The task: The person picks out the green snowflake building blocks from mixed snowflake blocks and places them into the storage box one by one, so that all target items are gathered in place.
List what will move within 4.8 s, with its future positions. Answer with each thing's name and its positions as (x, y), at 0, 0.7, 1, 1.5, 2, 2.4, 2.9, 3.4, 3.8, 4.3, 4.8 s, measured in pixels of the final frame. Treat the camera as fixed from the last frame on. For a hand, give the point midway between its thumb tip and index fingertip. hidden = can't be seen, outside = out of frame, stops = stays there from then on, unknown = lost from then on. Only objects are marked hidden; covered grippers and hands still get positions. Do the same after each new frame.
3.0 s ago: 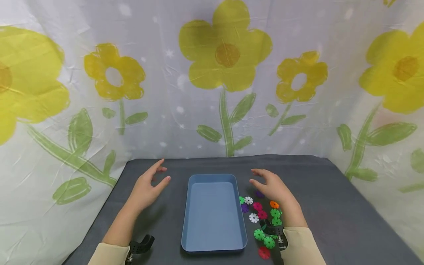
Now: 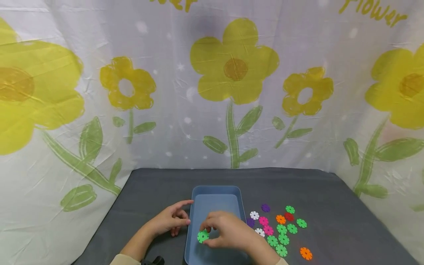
right hand: (197, 236) (188, 254) unknown

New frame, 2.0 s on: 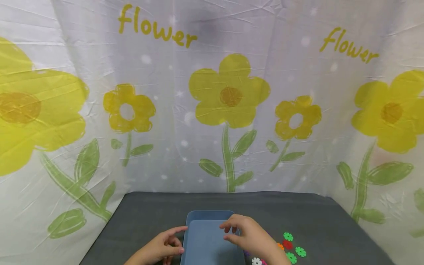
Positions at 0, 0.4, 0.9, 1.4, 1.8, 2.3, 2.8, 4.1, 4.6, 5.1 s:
green snowflake block: (288, 236) (288, 236) (288, 236) (288, 236) (288, 236) (287, 232) (289, 232) (269, 207) (247, 203) (224, 213)
right hand: (215, 231) (235, 217) (252, 210) (273, 211) (284, 229) (281, 231) (284, 232) (262, 205) (241, 202) (218, 212)

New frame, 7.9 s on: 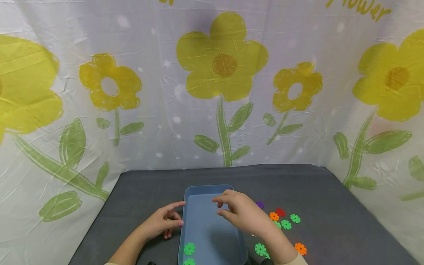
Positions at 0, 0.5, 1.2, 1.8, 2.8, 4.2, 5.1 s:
green snowflake block: (295, 218) (295, 218) (295, 218) (295, 218) (294, 217) (272, 185) (227, 193)
right hand: (209, 206) (231, 190) (270, 173) (291, 180) (287, 216) (264, 185) (221, 194)

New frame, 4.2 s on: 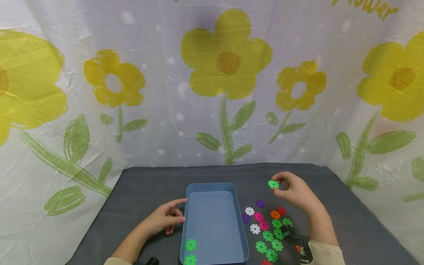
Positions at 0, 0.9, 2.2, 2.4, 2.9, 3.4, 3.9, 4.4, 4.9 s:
green snowflake block: (274, 184) (229, 191) (193, 222) (193, 224) (195, 228) (192, 231) stops
right hand: (266, 184) (223, 191) (187, 222) (187, 225) (190, 227) (192, 224) (193, 213) (212, 194) (231, 183)

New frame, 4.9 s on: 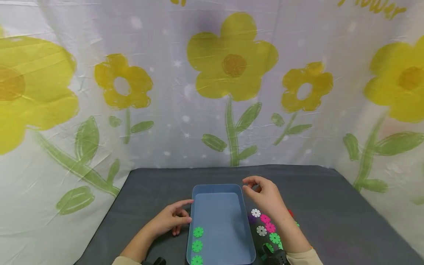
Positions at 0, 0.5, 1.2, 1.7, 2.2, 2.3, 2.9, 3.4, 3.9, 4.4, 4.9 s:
green snowflake block: (294, 225) (294, 225) (293, 224) (290, 223) (289, 223) (288, 223) (294, 216) (278, 203) (257, 196) (235, 192) (217, 196)
right hand: (237, 184) (257, 188) (286, 221) (285, 224) (281, 225) (280, 226) (285, 217) (271, 205) (251, 197) (229, 195) (213, 198)

